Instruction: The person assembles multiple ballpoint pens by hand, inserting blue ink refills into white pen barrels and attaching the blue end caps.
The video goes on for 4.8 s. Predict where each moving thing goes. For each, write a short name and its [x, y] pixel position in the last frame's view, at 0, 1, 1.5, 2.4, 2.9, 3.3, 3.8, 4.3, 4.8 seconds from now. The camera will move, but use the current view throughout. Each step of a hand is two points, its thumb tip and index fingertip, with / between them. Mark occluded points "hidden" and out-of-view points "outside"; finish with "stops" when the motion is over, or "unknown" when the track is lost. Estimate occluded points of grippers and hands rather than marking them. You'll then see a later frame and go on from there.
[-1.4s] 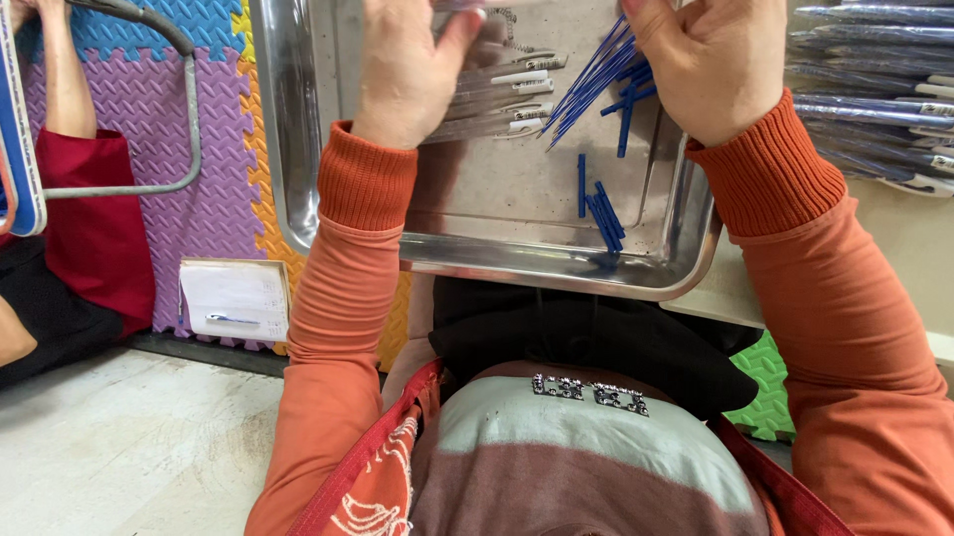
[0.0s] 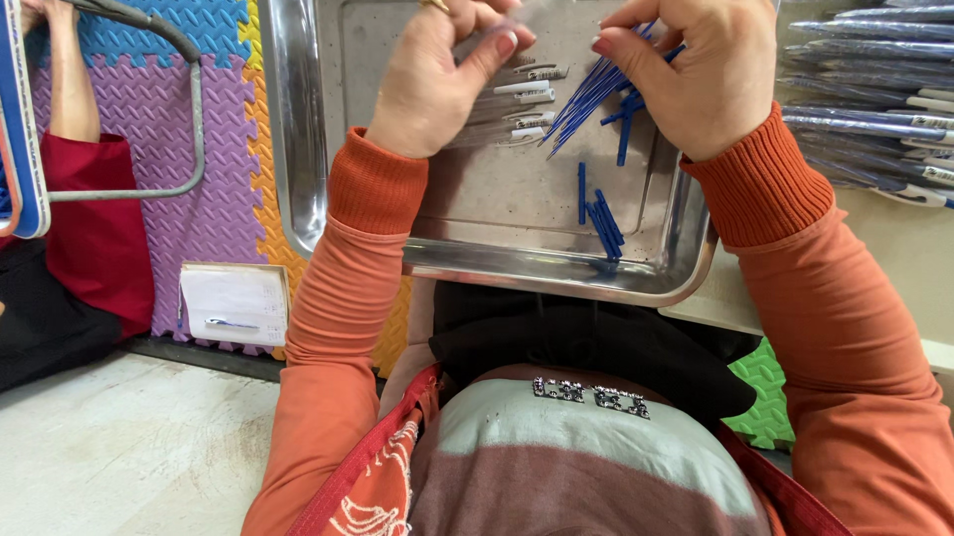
clear and white pen barrel: [495, 30] [477, 23] [509, 30] [529, 33] [543, 36] [536, 28] [555, 35] [556, 34] [560, 42]
thin blue ink refill: [632, 40] [597, 29] [580, 24] [545, 37] [523, 45] [519, 38] hidden hidden hidden
blue pen end cap: hidden hidden hidden [628, 113] [660, 8] [645, 15] [627, 24] outside [629, 14]
left hand: [516, 33]/[505, 43] [487, 31]/[484, 31] [490, 42]/[501, 29] [501, 18]/[520, 24] [542, 59]/[521, 36] [530, 44]/[539, 57] [537, 42]/[535, 39] [538, 55]/[540, 35] [542, 67]/[542, 43]

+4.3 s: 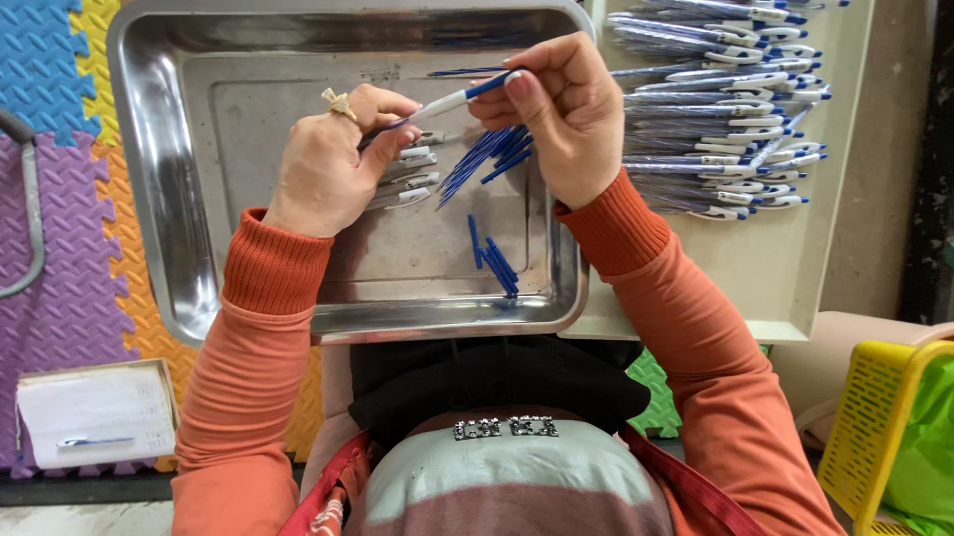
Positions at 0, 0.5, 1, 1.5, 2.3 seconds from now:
clear and white pen barrel: [423, 113] [429, 118] [437, 123] stops
left hand: [411, 129]/[410, 112] [417, 138]/[414, 119] [431, 148]/[428, 133] [430, 150]/[425, 131] [428, 156]/[425, 137]
right hand: [510, 77]/[513, 70] [493, 80]/[503, 90] [472, 95]/[486, 103] [486, 79]/[490, 97] [493, 84]/[499, 107]

